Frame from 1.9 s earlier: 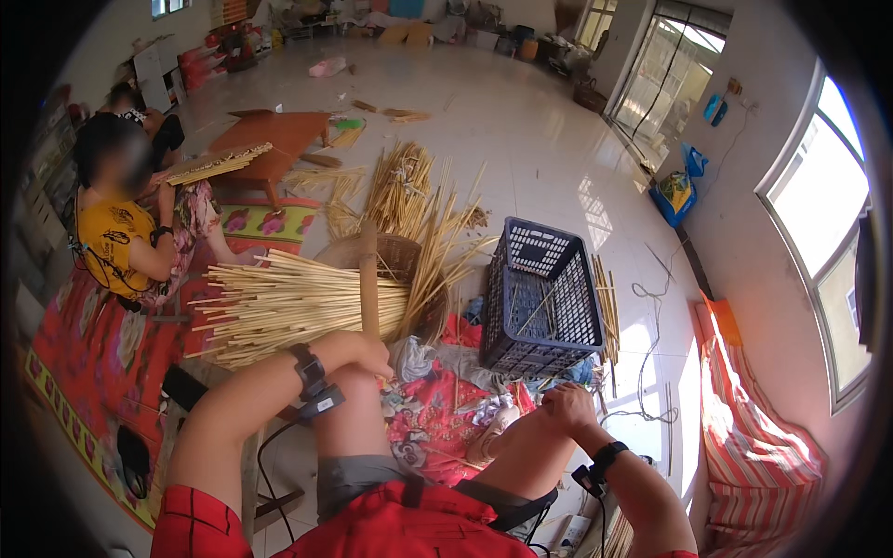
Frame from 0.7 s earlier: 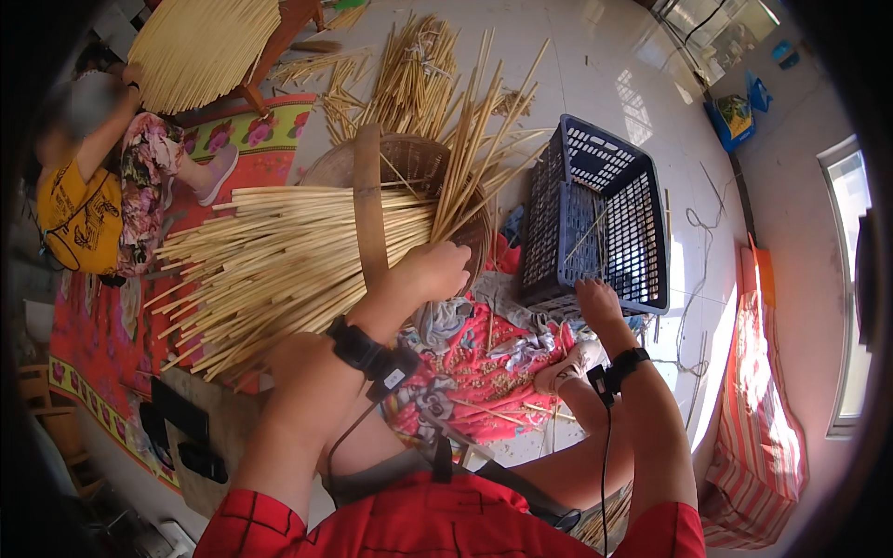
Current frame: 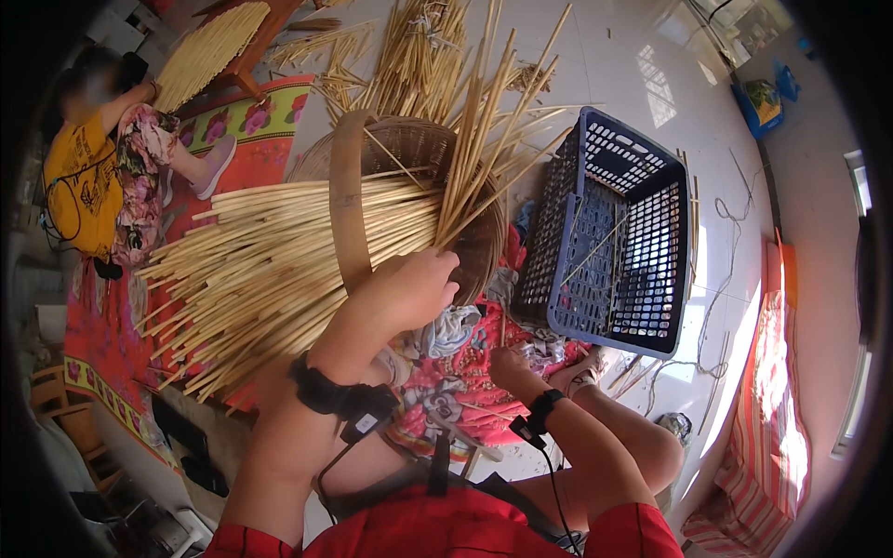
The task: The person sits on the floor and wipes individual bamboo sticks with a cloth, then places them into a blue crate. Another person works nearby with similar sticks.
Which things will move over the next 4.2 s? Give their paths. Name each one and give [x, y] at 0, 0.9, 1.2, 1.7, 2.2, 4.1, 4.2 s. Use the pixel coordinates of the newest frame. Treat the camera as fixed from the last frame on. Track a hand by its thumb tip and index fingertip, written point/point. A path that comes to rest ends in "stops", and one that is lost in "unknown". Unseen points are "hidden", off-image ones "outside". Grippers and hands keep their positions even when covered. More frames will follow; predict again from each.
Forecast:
striped gray-white cloth: [449, 332] [449, 332] [449, 332] [449, 332] [449, 332] [718, 285] [718, 284]
thin bamboo stick: [502, 339] [487, 328] [506, 396] [683, 334] [513, 153] [577, 334] [582, 333]
left hand: [454, 289]/[449, 265] [447, 284]/[443, 263] [463, 290]/[466, 262] [570, 387]/[565, 380] [490, 194]/[512, 199] [534, 365]/[535, 374] [524, 369]/[526, 377]
right hand: [494, 371]/[498, 366] [468, 358]/[479, 359] [516, 450]/[527, 446] [804, 439]/[789, 401] [465, 346]/[474, 302] [709, 257]/[710, 246] [721, 259]/[720, 248]

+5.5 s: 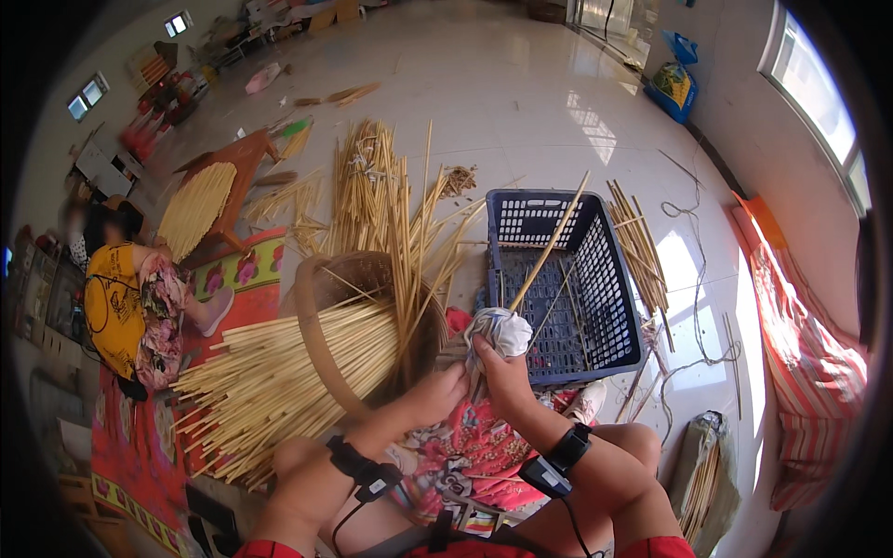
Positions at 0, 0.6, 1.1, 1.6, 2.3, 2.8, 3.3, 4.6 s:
striped gray-white cloth: [494, 339] [441, 398] [486, 350] [522, 301] [499, 328] [454, 380] [439, 420] [530, 334]
thin bamboo stick: [519, 297] [405, 289] [375, 261] [526, 293] [520, 290] [438, 330] [353, 296] hidden
left hand: [472, 375]/[473, 382] [409, 305]/[419, 308] [384, 291]/[390, 296] [472, 379]/[474, 378] [474, 371]/[473, 368] [436, 327]/[450, 346] [344, 279]/[365, 290] [420, 334]/[414, 328]
right hand: [482, 336]/[485, 323] [429, 418]/[422, 400] [477, 368]/[477, 352] [512, 291]/[518, 277] [487, 326]/[493, 309] [438, 402]/[436, 382] [430, 440]/[425, 421] [534, 320]/[524, 319]

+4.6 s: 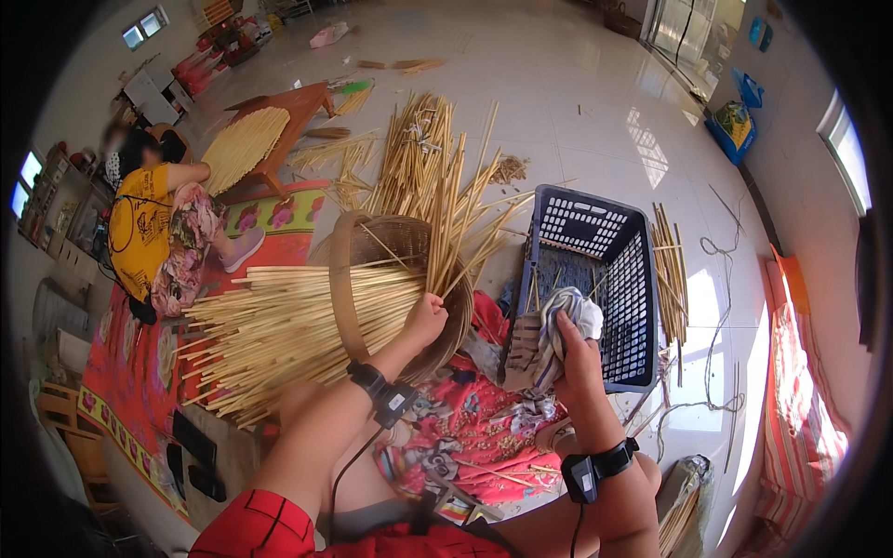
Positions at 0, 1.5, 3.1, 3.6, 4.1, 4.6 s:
striped gray-white cloth: [558, 329] [549, 314] [557, 306] [656, 298] [606, 294] [542, 316]
thin bamboo stick: [446, 223] [564, 277] [551, 308] [595, 339] [589, 311] [564, 287]
left hand: [446, 310]/[442, 302] [533, 349]/[523, 326] [506, 355]/[510, 377] [507, 376]/[501, 389] [519, 353]/[517, 363] [514, 336]/[514, 338]
right hand: [563, 317]/[554, 315] [539, 316]/[544, 302] [538, 307]/[545, 293] [673, 277]/[667, 271] [620, 274]/[614, 266] [543, 309]/[551, 296]

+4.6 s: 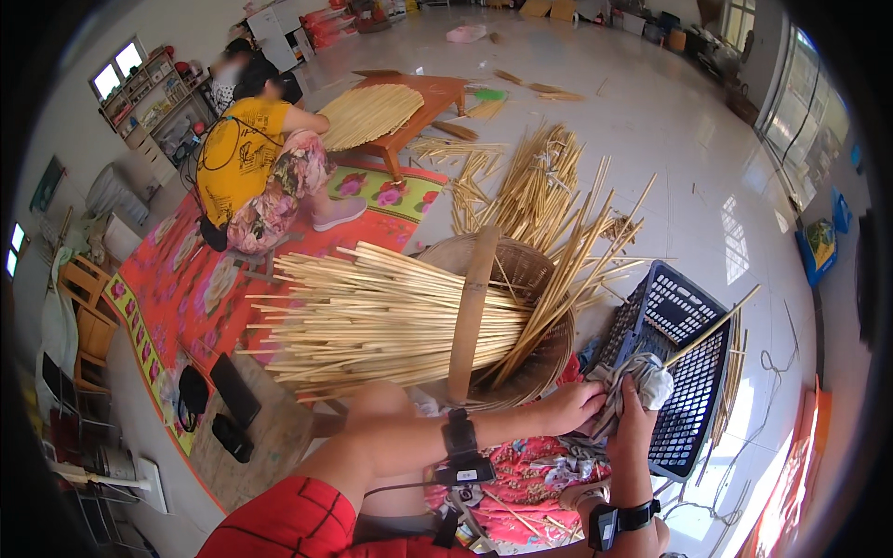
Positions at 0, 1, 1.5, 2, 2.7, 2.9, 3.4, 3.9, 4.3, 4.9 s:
striped gray-white cloth: [632, 386] [678, 373] [586, 398] [551, 409] [601, 392] [615, 379] [716, 383] [670, 387] [703, 385] [587, 393]
thin bamboo stick: [663, 367] [680, 367] [605, 353] [577, 268] [563, 220] [651, 284] [683, 386] [685, 377] [694, 382] [628, 331]
left hand: [608, 399]/[605, 400] [581, 409]/[578, 424] [580, 324]/[587, 336] [576, 306]/[572, 306] [551, 287]/[560, 288] [585, 359]/[588, 356] [578, 400]/[572, 400] [589, 399]/[590, 393] [583, 400]/[577, 414] [587, 346]/[586, 358]
right hand: [637, 381]/[645, 370] [674, 362]/[678, 354] [566, 405]/[575, 382] [531, 422]/[534, 399] [580, 394]/[588, 379] [602, 377]/[606, 362] [730, 368]/[732, 361] [662, 374]/[667, 367] [707, 371]/[706, 363] [568, 398]/[575, 377]

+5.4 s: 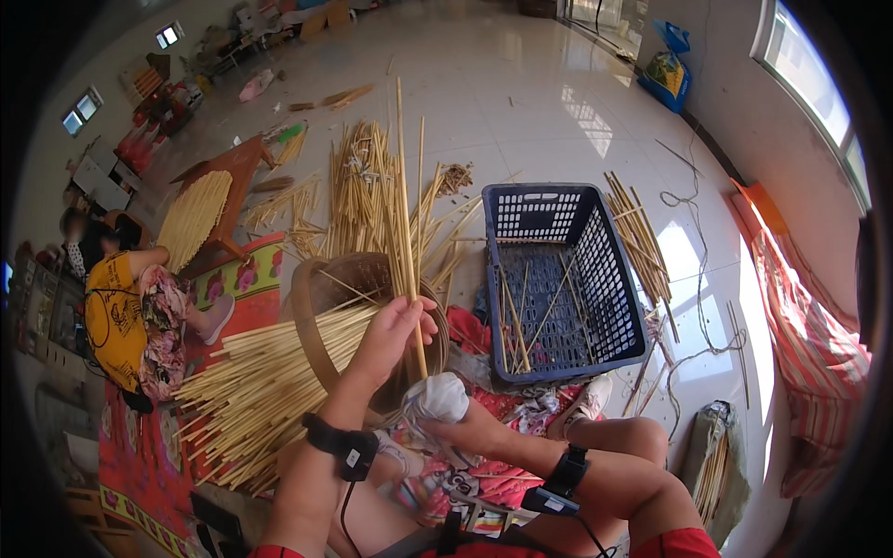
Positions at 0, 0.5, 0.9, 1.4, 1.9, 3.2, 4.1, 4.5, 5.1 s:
striped gray-white cloth: [435, 402] [443, 455] [452, 450] [460, 446] [461, 436] [458, 434] [512, 311] [518, 300] [651, 259]
thin bamboo stick: [409, 251] [466, 288] [504, 345] [539, 338] stops
thin bamboo stick: hidden hidden hidden hidden hidden [397, 255] [484, 264] [538, 266] [568, 323]
left hand: [420, 306]/[431, 312] [459, 352]/[461, 359] [515, 371]/[512, 382] [499, 355]/[499, 362] [411, 350]/[400, 344] [421, 348]/[405, 334] [451, 348]/[458, 341] [469, 372]/[468, 364] [453, 389]/[464, 390]
right hand: [422, 424]/[415, 402] [463, 458]/[459, 451] [477, 452]/[473, 448] [480, 444]/[480, 440] [481, 433]/[475, 426] [481, 433]/[478, 428] [499, 306]/[491, 298] [500, 299]/[507, 284] [671, 238]/[666, 231]

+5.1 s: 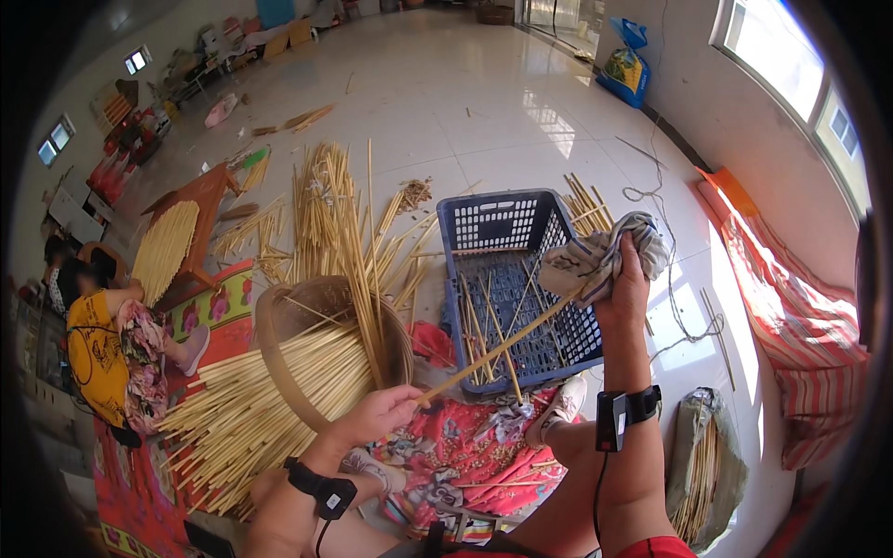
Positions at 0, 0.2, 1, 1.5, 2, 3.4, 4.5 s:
striped gray-white cloth: [607, 259] [568, 267] [604, 261] [504, 295] [510, 294] [452, 345] [519, 294]
thin bamboo stick: [523, 332] [522, 323] [522, 314] [490, 318] [513, 275] [390, 262] [517, 289]
left hand: [417, 405]/[429, 404] [433, 405]/[445, 407] [417, 382]/[415, 374] [442, 372]/[456, 375] [440, 389]/[443, 393] [384, 335]/[402, 335] [441, 384]/[441, 377]
right hand: [625, 236]/[620, 230] [583, 245]/[576, 237] [620, 239]/[614, 234] [493, 287]/[494, 275] [501, 283]/[501, 273] [428, 356]/[430, 336] [507, 286]/[508, 275]

